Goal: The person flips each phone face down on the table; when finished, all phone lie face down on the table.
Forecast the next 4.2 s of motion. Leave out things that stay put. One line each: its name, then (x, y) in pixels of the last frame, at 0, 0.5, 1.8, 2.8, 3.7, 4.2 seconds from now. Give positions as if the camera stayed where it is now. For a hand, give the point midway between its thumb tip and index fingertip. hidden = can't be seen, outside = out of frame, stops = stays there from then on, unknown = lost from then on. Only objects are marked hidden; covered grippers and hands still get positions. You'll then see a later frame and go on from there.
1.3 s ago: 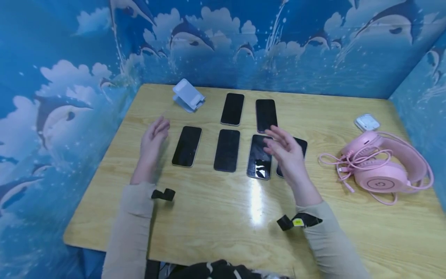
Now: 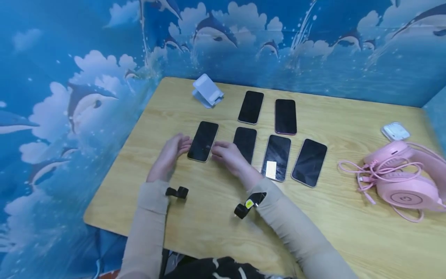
pale green phone: (203, 141) (201, 139) (195, 133) (197, 141) (201, 141) (201, 141)
left hand: (184, 135) (185, 135) (190, 133) (187, 143) (217, 148) (232, 157)
right hand: (212, 146) (211, 144) (193, 140) (199, 147) (247, 147) (251, 155)

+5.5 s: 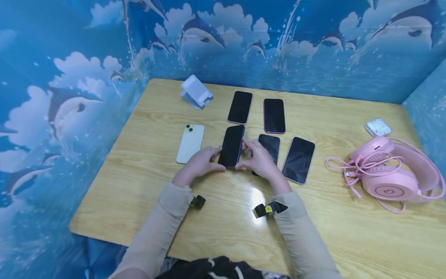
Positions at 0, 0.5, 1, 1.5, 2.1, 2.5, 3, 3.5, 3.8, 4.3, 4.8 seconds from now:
blue phone: (231, 146) (228, 141) (220, 140) (215, 141) (226, 145) stops
white phone: (269, 149) (269, 149) (269, 149) (269, 149) (269, 149) (269, 149) (269, 149) (269, 149) (270, 158) (269, 157) (267, 154)
left hand: (224, 157) (222, 160) (216, 152) (204, 152) (215, 156) (216, 158) (234, 157) (261, 160) stops
right hand: (238, 151) (226, 146) (219, 147) (213, 147) (222, 151) (223, 153) (241, 154) (279, 147) (282, 151) (279, 154) (276, 150)

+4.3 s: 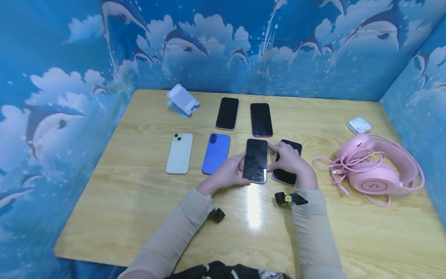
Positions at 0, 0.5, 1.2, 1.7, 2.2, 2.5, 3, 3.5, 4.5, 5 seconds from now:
white phone: (256, 160) (253, 158) (248, 153) (247, 151) (241, 154) (240, 155) (251, 157) (252, 158) (253, 154) (253, 154)
white phone: (284, 169) (284, 169) (284, 169) (284, 169) (284, 169) (284, 169) (284, 169) (284, 169) (292, 158) (295, 158)
left hand: (249, 167) (247, 166) (248, 166) (250, 162) (240, 166) (235, 170) (245, 171) (243, 165) (278, 168) (279, 169)
right hand: (267, 156) (264, 153) (252, 145) (248, 145) (243, 155) (243, 155) (254, 158) (257, 157) (296, 150) (295, 151)

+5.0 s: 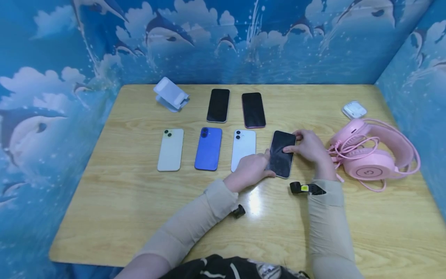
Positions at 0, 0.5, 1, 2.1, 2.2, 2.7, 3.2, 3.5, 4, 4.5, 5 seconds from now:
white phone: (281, 154) (280, 152) (281, 151) (272, 153) (271, 153) (278, 154) stops
left hand: (272, 162) (272, 161) (274, 162) (274, 158) (271, 158) (272, 160) (272, 166) (272, 161) (230, 116) (206, 108) (208, 114)
right hand: (288, 141) (291, 130) (288, 127) (269, 130) (268, 133) (278, 139) (280, 141) (280, 141) (268, 133) (226, 114) (223, 115)

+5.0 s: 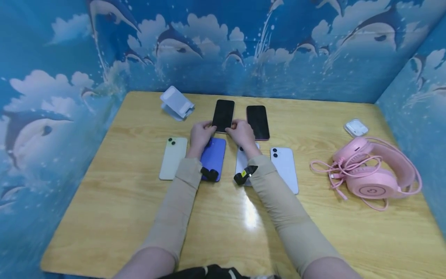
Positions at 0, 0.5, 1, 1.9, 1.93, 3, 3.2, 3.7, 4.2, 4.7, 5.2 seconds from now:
white phone: (223, 115) (222, 116) (218, 110) (207, 111) (207, 111) (215, 116) stops
left hand: (213, 123) (212, 125) (211, 124) (199, 116) (199, 116) (205, 123) (206, 124) (211, 120) (243, 123) (248, 130) (247, 129)
right hand: (228, 125) (228, 123) (219, 117) (212, 124) (213, 125) (221, 130) (222, 131) (239, 127) (272, 130) (267, 135) (265, 135)

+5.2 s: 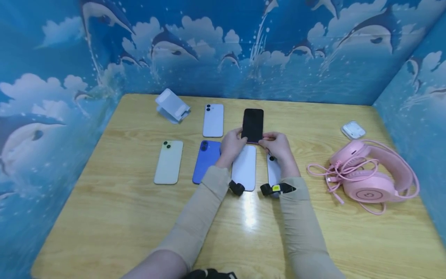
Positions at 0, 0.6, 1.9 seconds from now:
pink phone: (252, 126) (250, 119) (238, 121)
left hand: (244, 132) (245, 129) (233, 124)
right hand: (261, 138) (256, 128) (247, 136)

